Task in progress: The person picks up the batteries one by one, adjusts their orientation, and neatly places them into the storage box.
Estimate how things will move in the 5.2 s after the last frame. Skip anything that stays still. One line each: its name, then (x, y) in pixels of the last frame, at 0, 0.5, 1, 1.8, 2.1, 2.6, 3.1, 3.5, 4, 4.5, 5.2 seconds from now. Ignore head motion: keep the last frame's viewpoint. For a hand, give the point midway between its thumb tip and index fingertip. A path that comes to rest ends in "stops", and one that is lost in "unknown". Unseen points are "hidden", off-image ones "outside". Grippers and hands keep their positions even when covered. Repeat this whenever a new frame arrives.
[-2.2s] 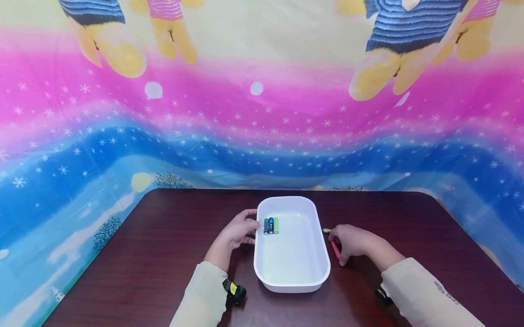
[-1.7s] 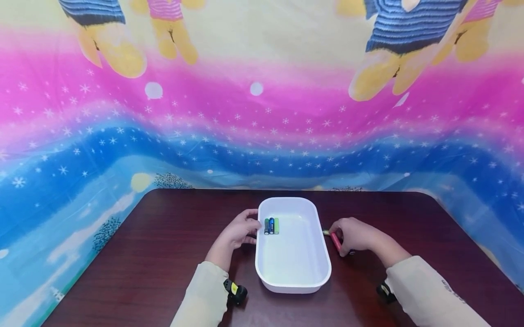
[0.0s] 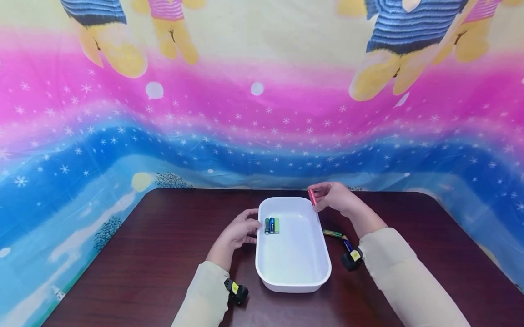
red battery: (313, 197) (304, 196) (291, 203) (283, 209) (283, 213) (283, 221) (282, 224) stops
right hand: (314, 200) (306, 197) (293, 205) (285, 212) (284, 216) (286, 227) (285, 228) (284, 228) (285, 227) (286, 226) (290, 216)

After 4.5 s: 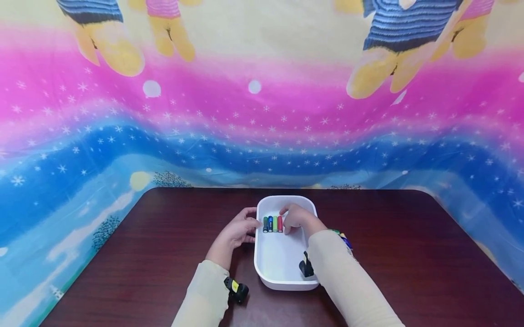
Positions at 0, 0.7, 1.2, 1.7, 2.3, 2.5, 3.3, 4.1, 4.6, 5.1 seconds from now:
dark blue battery: (347, 243) (347, 243) (347, 243) (347, 243) (346, 241) (346, 241) (330, 198) (307, 192) (299, 191) (293, 191)
right hand: (285, 224) (288, 214) (323, 200) (348, 242) (348, 245) (348, 245) (332, 200) (309, 193) (300, 192) (295, 192)

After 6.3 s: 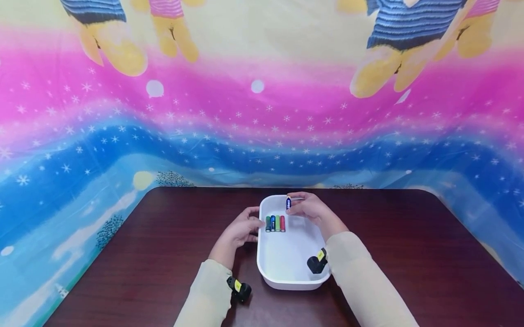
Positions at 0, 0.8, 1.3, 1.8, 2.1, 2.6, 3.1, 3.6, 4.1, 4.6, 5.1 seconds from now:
dark blue battery: (288, 203) (287, 213) (288, 218) (288, 221) stops
right hand: (290, 204) (289, 216) (289, 220) (291, 224) (291, 226) (291, 226) (293, 225) (295, 207) (324, 204) (338, 230) (339, 234)

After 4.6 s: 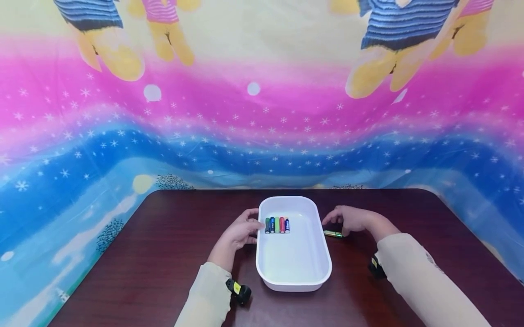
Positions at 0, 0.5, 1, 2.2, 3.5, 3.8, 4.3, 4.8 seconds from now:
green and gold battery: (333, 233) (333, 234) (335, 232) (319, 192) (299, 201) (297, 203) (295, 210) (296, 221)
right hand: (336, 231) (338, 234) (337, 235) (322, 191) (302, 201) (300, 204) (298, 212) (299, 220)

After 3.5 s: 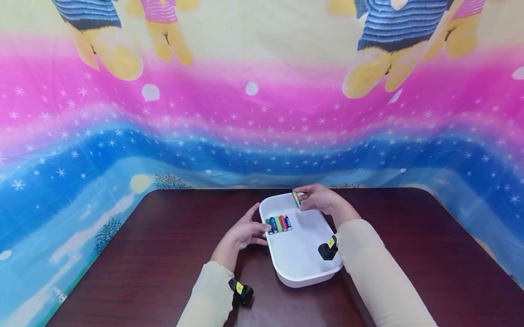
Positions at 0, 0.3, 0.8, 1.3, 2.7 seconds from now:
green and gold battery: (296, 200) (295, 201) (293, 209) (293, 219) (293, 221)
right hand: (299, 200) (298, 203) (296, 210) (297, 219) (295, 222)

